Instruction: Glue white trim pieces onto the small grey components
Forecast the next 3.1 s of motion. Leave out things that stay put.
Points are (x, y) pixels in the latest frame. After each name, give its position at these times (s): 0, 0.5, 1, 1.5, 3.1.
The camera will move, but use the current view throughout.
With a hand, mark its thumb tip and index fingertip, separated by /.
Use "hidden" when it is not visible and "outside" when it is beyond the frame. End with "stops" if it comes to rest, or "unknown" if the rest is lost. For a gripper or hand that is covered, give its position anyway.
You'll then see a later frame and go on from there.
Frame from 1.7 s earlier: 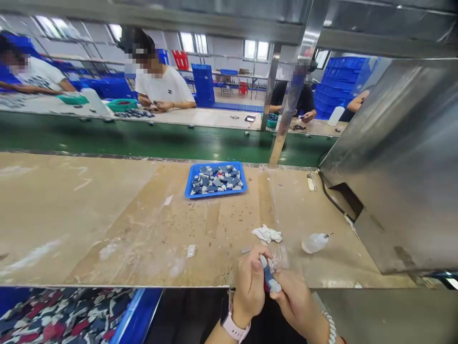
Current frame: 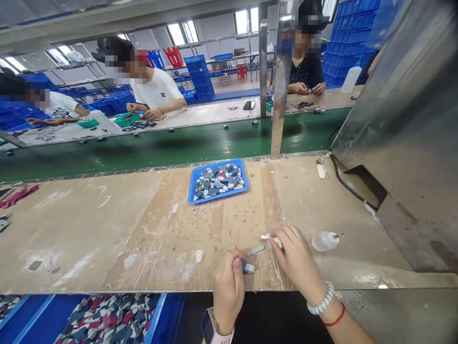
crumpled white cloth: (274, 240) (253, 273) (256, 284) (256, 285) hidden
left hand: (236, 258)/(245, 263) (237, 263)/(247, 264) (241, 267)/(247, 268) (237, 265)/(244, 266) (236, 270)/(245, 267)
right hand: (272, 242)/(270, 246) (256, 278)/(247, 279) stops

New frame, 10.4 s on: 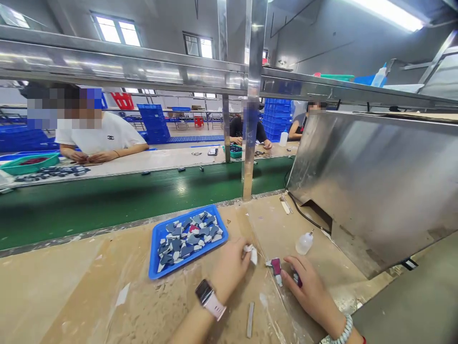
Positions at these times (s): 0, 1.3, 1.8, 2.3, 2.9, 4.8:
crumpled white cloth: (251, 253) (277, 240) stops
grey component with white trim: hidden (327, 325) outside outside (287, 342) hidden
grey component with white trim: hidden (313, 298) (313, 298) (313, 298) (311, 301) (325, 281)
left hand: (248, 253)/(250, 250) (310, 333)/(306, 312) unknown
right hand: (285, 271)/(282, 262) (332, 339)/(317, 312) outside/(306, 336) outside/(302, 343) (315, 321)/(311, 297) (315, 284)/(314, 271)

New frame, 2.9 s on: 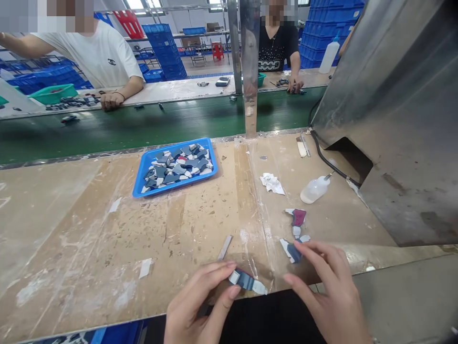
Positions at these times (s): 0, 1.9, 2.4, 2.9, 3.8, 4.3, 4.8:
translucent glue bottle: (315, 189) (315, 189) (315, 189) (316, 189) (308, 250) (346, 269) (325, 273)
grey component with white trim: (247, 282) hidden (251, 265) (247, 257) (254, 254) stops
grey component with white trim: (293, 251) (319, 237) (327, 232) stops
right hand: (290, 272)/(294, 248) (306, 235)/(311, 222) (327, 218)/(337, 199) (309, 190)/(315, 182) (306, 259)/(311, 234) (330, 274)/(335, 253) (306, 277)/(310, 257)

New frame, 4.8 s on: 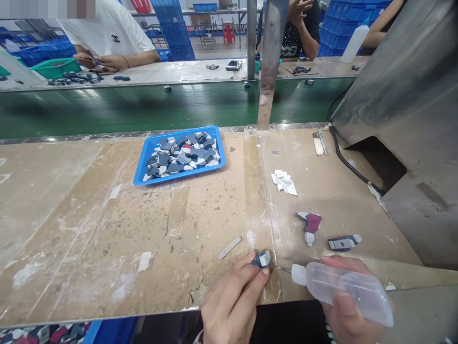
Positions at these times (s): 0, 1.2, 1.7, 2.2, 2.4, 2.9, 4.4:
translucent glue bottle: (342, 290) (357, 283) (357, 280) (350, 285) (347, 287) (339, 284) (388, 244)
grey component with white trim: (262, 259) (263, 259) (275, 275) (273, 267) (274, 265) (275, 266) (266, 269)
left hand: (246, 280)/(266, 274) (255, 282)/(269, 277) (266, 283)/(276, 274) (268, 274)/(273, 272) (268, 271)/(274, 275) (268, 269)/(276, 272) (264, 280)/(268, 265)
right hand: (320, 291)/(323, 267) (362, 288)/(336, 262) (361, 283)/(336, 259) unknown

